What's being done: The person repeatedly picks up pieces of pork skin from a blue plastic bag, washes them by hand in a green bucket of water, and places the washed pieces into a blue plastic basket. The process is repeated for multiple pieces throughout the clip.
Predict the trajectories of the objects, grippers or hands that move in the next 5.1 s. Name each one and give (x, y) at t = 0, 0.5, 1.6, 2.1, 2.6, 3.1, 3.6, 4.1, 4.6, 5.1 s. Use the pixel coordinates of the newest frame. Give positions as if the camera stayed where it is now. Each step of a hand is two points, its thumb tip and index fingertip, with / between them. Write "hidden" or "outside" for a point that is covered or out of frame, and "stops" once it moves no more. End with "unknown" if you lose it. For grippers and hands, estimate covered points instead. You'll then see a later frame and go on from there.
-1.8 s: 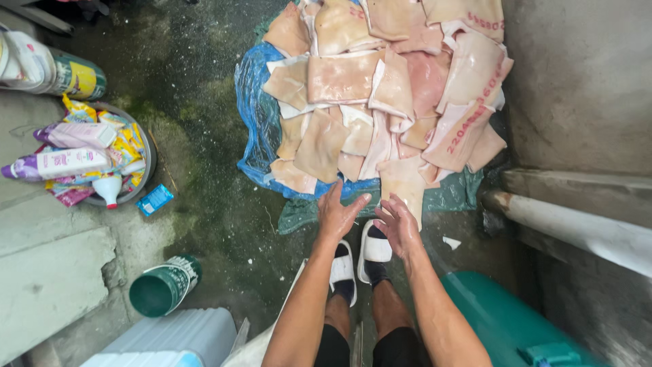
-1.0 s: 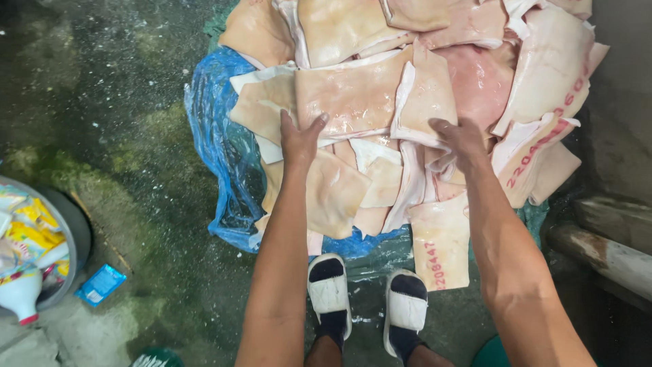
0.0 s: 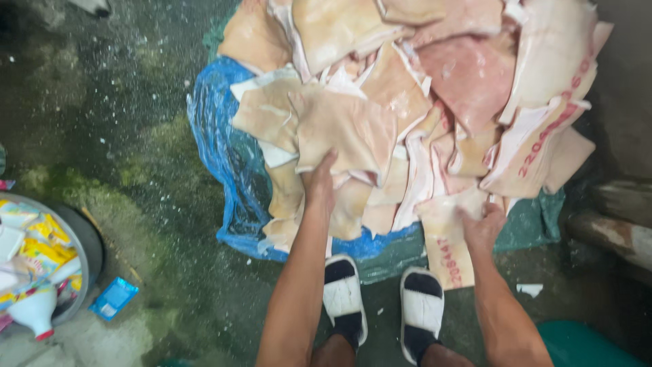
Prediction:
pork skin stamped 2208447: (449, 234) (460, 227) (358, 133) (353, 139) (378, 174) outside hidden outside outside outside
left hand: (332, 153)/(321, 145) (338, 165)/(334, 153) (342, 137)/(299, 122) (336, 155)/(335, 140) (364, 206)/(363, 175) outside unknown
right hand: (458, 212)/(488, 207) (468, 239)/(466, 231) (383, 168)/(402, 156) (377, 141)/(376, 137) (416, 182)/(403, 152) outside unknown

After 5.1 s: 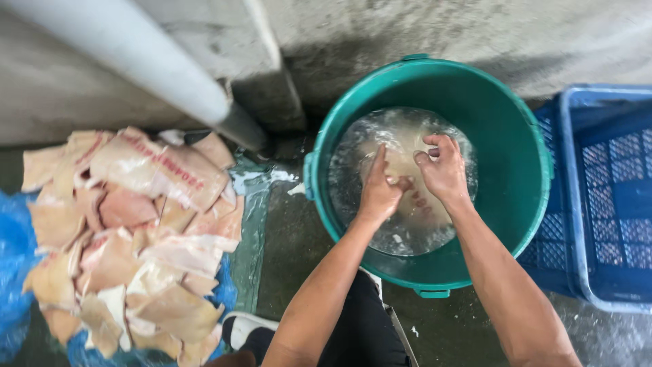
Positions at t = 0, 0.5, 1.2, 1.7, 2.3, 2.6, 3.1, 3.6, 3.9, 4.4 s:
square tan pork skin: (178, 311) (178, 311) (196, 288) (174, 283) (175, 277) (178, 277) (172, 283) (183, 250) (185, 248) hidden
pinkish pointed pork skin: hidden (207, 223) (207, 223) (207, 223) (218, 217) (195, 218) (169, 283) (166, 285) (166, 286) (140, 279)
tan pork skin stamped 425: hidden hidden (147, 243) (147, 243) (147, 243) (147, 243) (147, 243) (153, 231) (162, 225) (129, 317)
left hand: (413, 181)/(381, 145) (222, 216)/(187, 198) (189, 295)/(163, 310) (164, 299)/(162, 295) (162, 288)/(159, 287) (163, 288)/(161, 287) (163, 297)/(166, 286) (181, 299)/(178, 293) (177, 295)/(179, 290) (168, 305)/(171, 297)
right hand: (418, 156)/(427, 142) (205, 206)/(202, 187) (203, 277)/(206, 264) (187, 248)/(189, 232) (210, 236)/(196, 210) (193, 221)/(183, 205) (174, 284)/(162, 278) (167, 245)/(161, 226) (172, 229)/(169, 224) (165, 307)/(155, 304)

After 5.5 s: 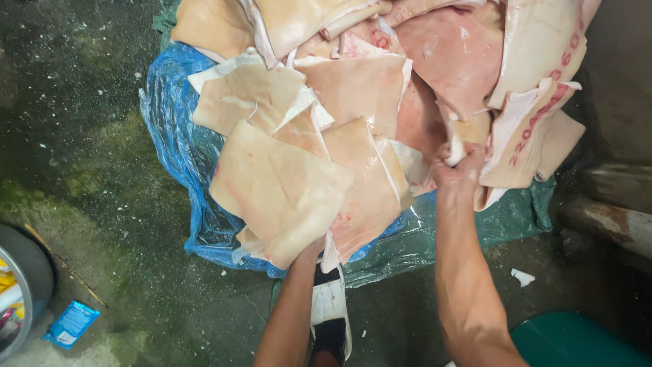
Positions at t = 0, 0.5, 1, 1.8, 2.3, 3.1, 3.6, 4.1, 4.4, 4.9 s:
tan pork skin stamped 425: (280, 189) (275, 195) (251, 193) (230, 192) stops
pork skin stamped 220450: (466, 133) (454, 204) (354, 149) (306, 136) (306, 136) (306, 136) (311, 124) (324, 135) (350, 145) outside
pork skin stamped 2204511: (525, 135) (525, 135) (525, 135) (516, 115) (521, 115) (337, 178) (345, 181) (353, 203) (381, 222) hidden
left hand: (300, 204)/(312, 193) (303, 199)/(317, 187) (307, 202)/(324, 189) (485, 148)/(455, 124) (478, 147)/(470, 132) (325, 217)/(301, 207) (332, 208)/(299, 194) (336, 224)/(310, 191) (356, 240)/(330, 195) outside
right hand: (468, 146)/(462, 143) (436, 235)/(424, 210) (363, 229)/(358, 220) (510, 147)/(519, 150) (497, 163)/(506, 147) (388, 178)/(402, 163) (381, 179)/(376, 174) (384, 209)/(374, 208) (411, 235)/(387, 227) outside

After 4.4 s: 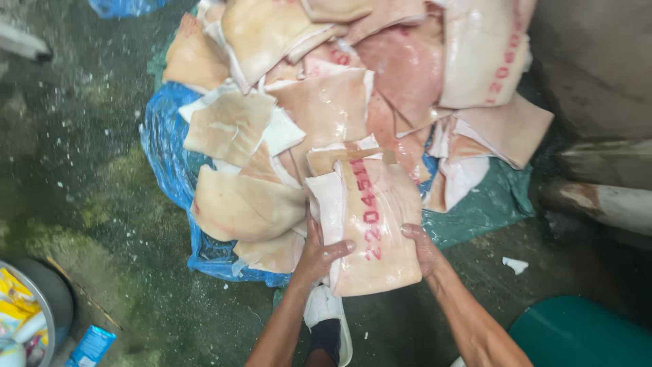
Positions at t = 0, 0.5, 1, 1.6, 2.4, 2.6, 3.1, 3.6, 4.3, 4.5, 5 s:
tan pork skin stamped 425: (248, 204) (248, 204) (248, 204) (248, 204) (248, 204) (248, 204) (248, 204) (248, 204) (275, 233) (273, 236) (272, 227)
pork skin stamped 220450: (341, 156) outside outside hidden hidden hidden hidden hidden hidden hidden hidden
pork skin stamped 2204511: (369, 226) outside hidden outside outside outside hidden hidden hidden hidden hidden
white fatty pork skin: hidden (368, 204) (368, 204) (368, 204) (368, 204) (368, 204) (368, 204) (368, 204) (401, 231) (406, 235) (329, 259)
left hand: (352, 243)/(327, 206) outside unknown
right hand: (404, 231)/(383, 226) outside unknown

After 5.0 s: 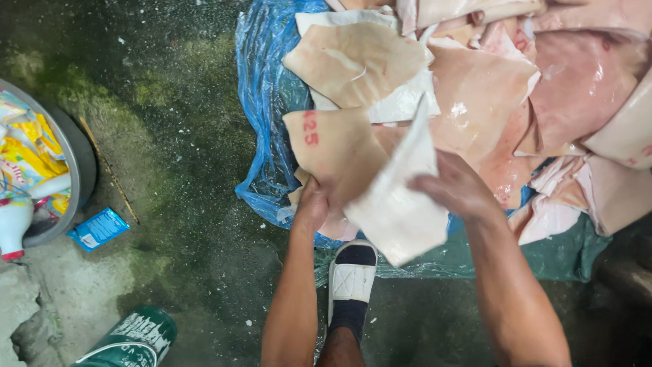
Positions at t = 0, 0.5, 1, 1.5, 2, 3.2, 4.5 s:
tan pork skin stamped 425: (334, 151) (296, 144) (280, 169) (292, 173) (305, 141) (289, 140) (312, 137)
white fatty pork skin: (402, 194) (352, 144) (333, 183) (344, 136) (350, 135) hidden hidden
white fatty pork skin: (399, 102) (378, 46) (369, 116) (385, 198) (375, 179) (338, 229) (339, 243)
large peach pork skin: (474, 102) (474, 102) (474, 102) (474, 102) (450, 111) (358, 169) (371, 192)
wrinkled beige pork skin: (354, 63) (330, 62) (327, 83) (312, 96) stops
left hand: (332, 180)/(332, 164) (333, 167)/(323, 152) (318, 196)/(314, 184) (297, 202)/(318, 195) (328, 167)/(321, 153) (329, 196)/(321, 180) (346, 209)/(341, 187)
right hand: (415, 185)/(406, 164) (372, 83)/(387, 71) (388, 117)/(382, 100) (437, 217)/(439, 190) (462, 139)/(456, 129) (427, 161)/(440, 144) (432, 193)/(419, 170)

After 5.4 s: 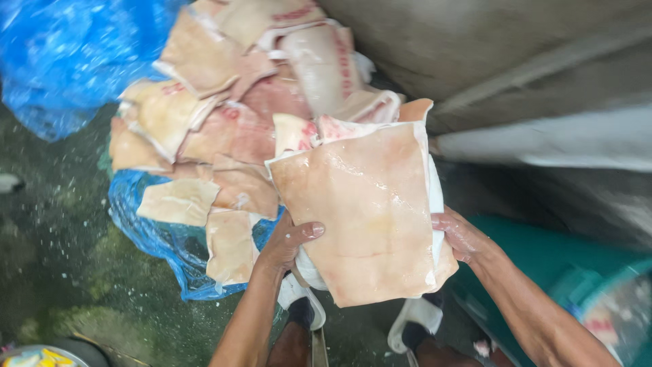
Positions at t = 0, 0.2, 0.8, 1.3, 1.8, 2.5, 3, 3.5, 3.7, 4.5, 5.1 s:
tan pork skin stamped 425: (291, 135) (383, 136) outside outside outside hidden hidden hidden hidden hidden hidden
white fatty pork skin: (309, 270) (368, 306) outside outside outside hidden hidden hidden hidden hidden hidden
large peach pork skin: (359, 214) (418, 244) outside outside (563, 355) (578, 351) (578, 351) hidden hidden hidden hidden
pork skin stamped 388: hidden hidden hidden (382, 170) (382, 170) (382, 170) (382, 170) (394, 165) (398, 177) (254, 180) (257, 189)
small cream pork skin: (231, 245) (231, 245) (231, 245) (231, 245) (231, 245) (231, 245) (231, 245) (231, 245) (231, 245) (270, 243) (245, 256)
left hand: (319, 231)/(319, 196) (407, 263)/(397, 212) outside outside outside outside (406, 236)/(394, 215) (320, 229)/(306, 218) (295, 237)/(278, 231) (259, 262)/(232, 260) (223, 307)/(214, 286)
right hand: (427, 223)/(409, 205) (517, 272)/(483, 245) outside outside outside outside (417, 224)/(431, 191) (397, 187)/(405, 172) (376, 202)/(382, 195) (264, 222)/(263, 195) (257, 218)/(267, 192)

